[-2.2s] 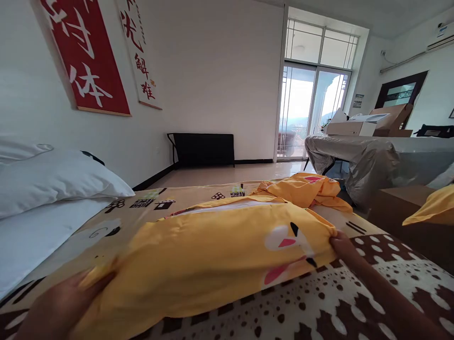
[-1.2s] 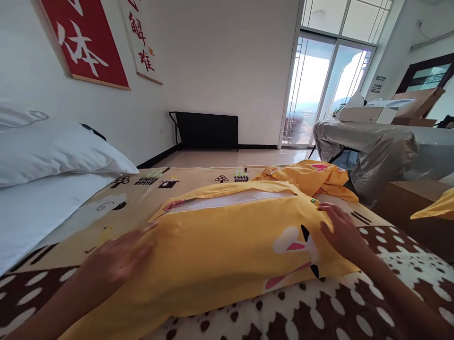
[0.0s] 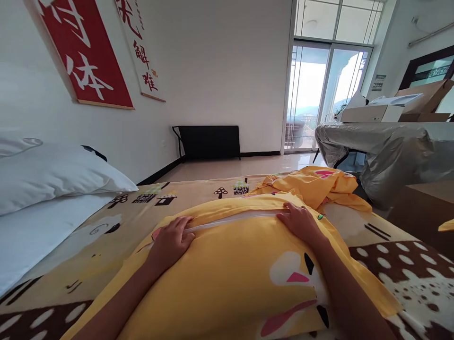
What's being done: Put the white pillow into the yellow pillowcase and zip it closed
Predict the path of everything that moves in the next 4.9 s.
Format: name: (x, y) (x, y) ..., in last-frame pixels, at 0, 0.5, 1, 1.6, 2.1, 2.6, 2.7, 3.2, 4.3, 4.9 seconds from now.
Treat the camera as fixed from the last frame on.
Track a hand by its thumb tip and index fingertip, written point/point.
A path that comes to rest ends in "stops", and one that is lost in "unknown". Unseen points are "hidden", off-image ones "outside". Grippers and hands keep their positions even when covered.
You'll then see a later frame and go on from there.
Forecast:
yellow rabbit-print pillowcase: (231, 263) (232, 258) (236, 270) (216, 288) (195, 303) (137, 291) (166, 229) (216, 236) (226, 216) (234, 195)
white pillow: (231, 219) (232, 216) (245, 222) hidden hidden hidden hidden hidden hidden hidden
left hand: (191, 230)/(193, 219) (187, 227)/(191, 229) (211, 222)/(216, 215) (184, 297)/(184, 302) outside outside (113, 309)/(136, 312) (197, 277)/(199, 263) (187, 246)/(189, 240) (165, 247)/(177, 250)
right hand: (280, 214)/(283, 207) (286, 209)/(282, 212) (294, 208)/(291, 215) (297, 264)/(312, 272) (353, 318)/(338, 324) (343, 249)/(350, 261) (333, 240)/(333, 237) (310, 260)/(320, 248) (303, 225)/(306, 229) (318, 226)/(322, 244)

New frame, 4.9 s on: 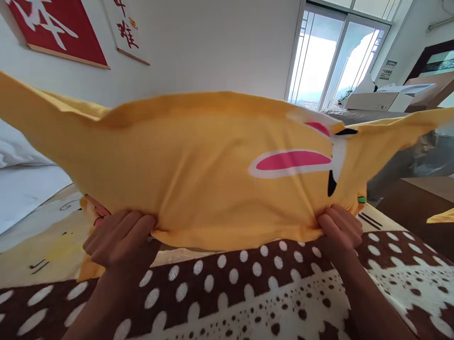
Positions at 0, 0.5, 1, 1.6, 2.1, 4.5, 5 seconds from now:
yellow rabbit-print pillowcase: (227, 175) (217, 189) (225, 184) (229, 255) (218, 259) (210, 242) (208, 242)
white pillow: hidden hidden hidden (228, 237) (218, 219) (191, 231) (187, 227)
left hand: (136, 233)/(152, 237) (178, 225)/(187, 222) (154, 222)/(163, 226) (70, 245)/(61, 270) (168, 226)/(171, 220) (266, 219)/(264, 219) (262, 216)/(262, 216)
right hand: (322, 215)/(324, 234) (296, 219)/(291, 218) (312, 208)/(305, 214) (349, 220)/(352, 230) (289, 213)/(288, 214) (293, 196)/(291, 198) (293, 195)/(294, 204)

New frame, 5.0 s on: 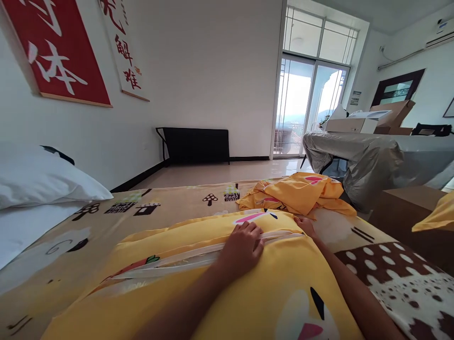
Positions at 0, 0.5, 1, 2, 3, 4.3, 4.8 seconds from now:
yellow rabbit-print pillowcase: (213, 274) (224, 284) (223, 312) (225, 282) (235, 280) (233, 283) (238, 285)
white pillow: (192, 259) (212, 250) hidden hidden hidden (217, 277) (221, 275)
left hand: (264, 241)/(264, 240) (172, 257)/(175, 246) (98, 245)/(104, 246) unknown
right hand: (291, 216)/(293, 225) (348, 288)/(339, 294) (372, 292)/(359, 300) (276, 241)/(268, 239) (285, 223)/(279, 217) (306, 221)/(292, 205) (302, 219)/(296, 212)

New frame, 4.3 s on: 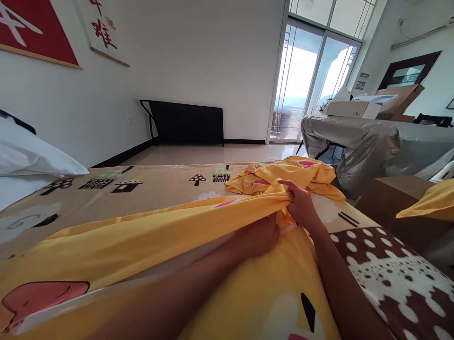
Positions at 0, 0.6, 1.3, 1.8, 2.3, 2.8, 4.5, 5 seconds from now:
yellow rabbit-print pillowcase: (206, 264) (210, 266) (212, 264) (213, 265) (215, 263) (215, 266) (213, 268) (214, 272)
left hand: (278, 225)/(278, 213) (281, 227)/(282, 221) (270, 216)/(275, 219) (275, 233)/(273, 236) (285, 226)/(289, 205) (282, 219)/(289, 202) (273, 221)/(281, 211) (271, 226)/(277, 231)
right hand: (290, 204)/(278, 188) (287, 203)/(281, 195) (293, 203)/(284, 194) (284, 202)/(278, 193) (288, 203)/(284, 194) (291, 202)/(280, 193) (280, 206)/(270, 201) (280, 206)/(270, 198)

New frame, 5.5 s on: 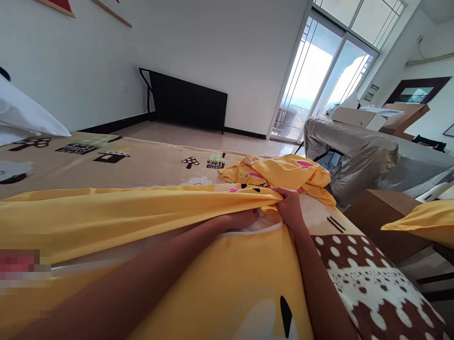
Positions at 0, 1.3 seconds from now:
white pillow: (163, 241) (175, 243)
left hand: (260, 209)/(265, 202) (273, 218)/(276, 212)

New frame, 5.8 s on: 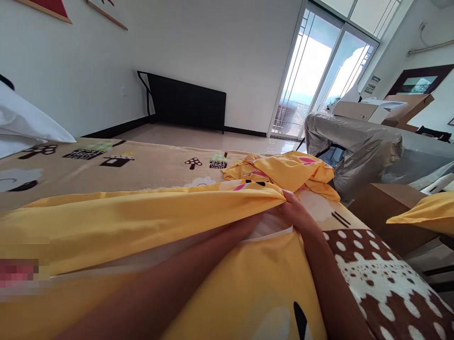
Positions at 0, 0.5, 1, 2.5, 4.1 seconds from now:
yellow rabbit-print pillowcase: (195, 260) (188, 263) (198, 258) (133, 311) (10, 282)
right hand: (270, 201)/(258, 194) (269, 211)/(264, 212) (283, 216)/(277, 210) (313, 167)/(313, 178) (288, 184)/(275, 176)

